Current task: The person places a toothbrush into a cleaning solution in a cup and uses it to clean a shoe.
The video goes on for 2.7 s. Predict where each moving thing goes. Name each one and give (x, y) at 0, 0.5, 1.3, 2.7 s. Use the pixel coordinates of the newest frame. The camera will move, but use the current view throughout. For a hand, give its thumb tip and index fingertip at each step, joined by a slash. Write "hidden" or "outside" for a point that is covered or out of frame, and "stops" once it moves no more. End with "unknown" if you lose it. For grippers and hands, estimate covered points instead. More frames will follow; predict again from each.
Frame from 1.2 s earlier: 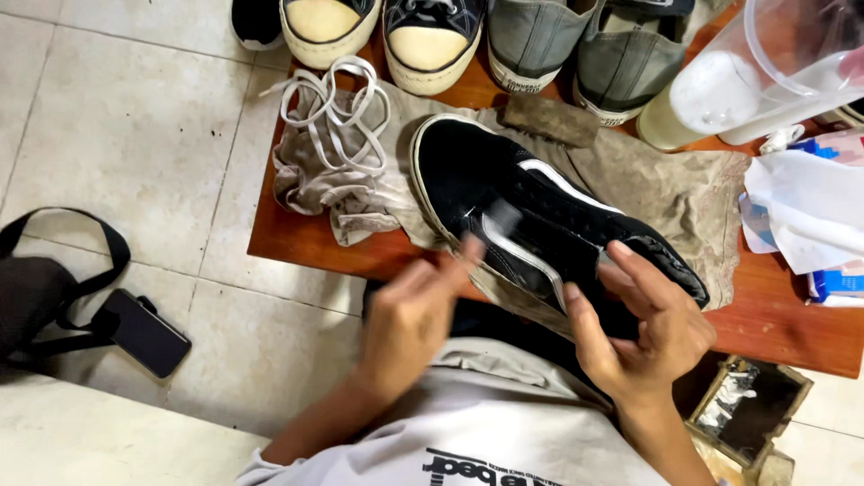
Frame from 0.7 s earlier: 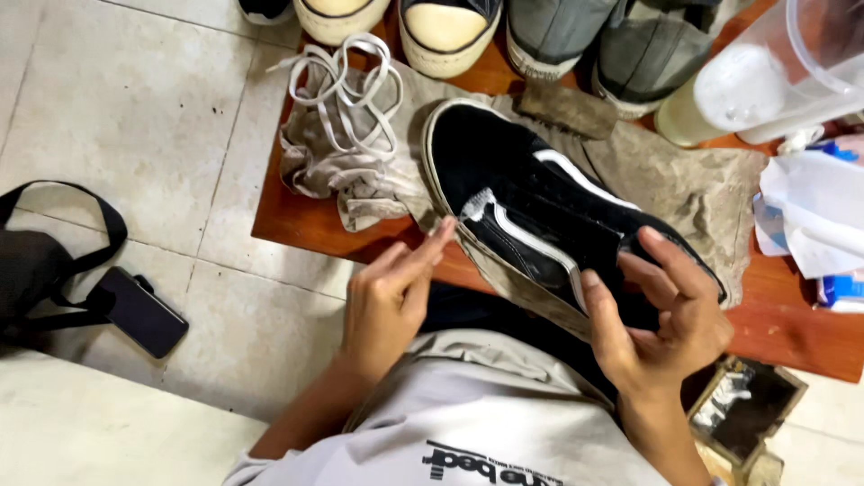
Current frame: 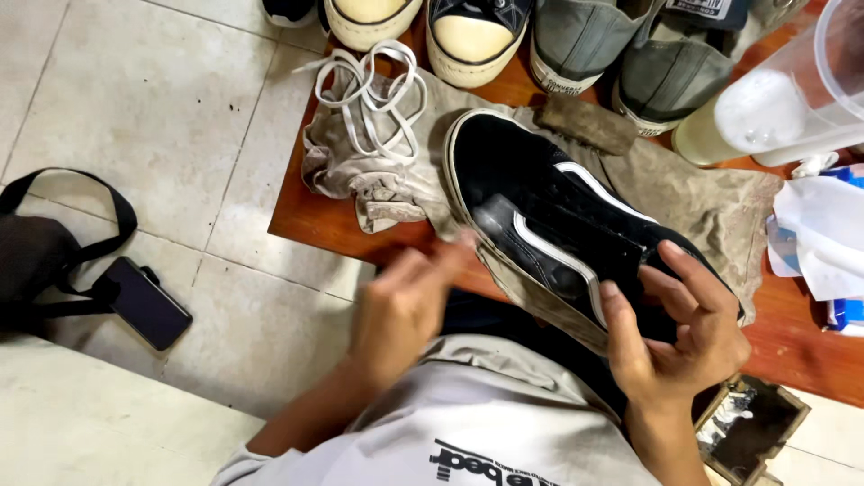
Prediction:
clear toothbrush: (471, 236) (440, 164) (764, 127) hidden
black sneaker with white stripe: (583, 229) (601, 222) (672, 214) (663, 214)
left hand: (433, 269)/(467, 238) (405, 214)/(429, 172) (690, 149)/(746, 95) (594, 76)/(597, 104)
right hand: (611, 279)/(681, 261) (628, 289)/(640, 304) (673, 283)/(665, 294) (672, 287)/(693, 279)

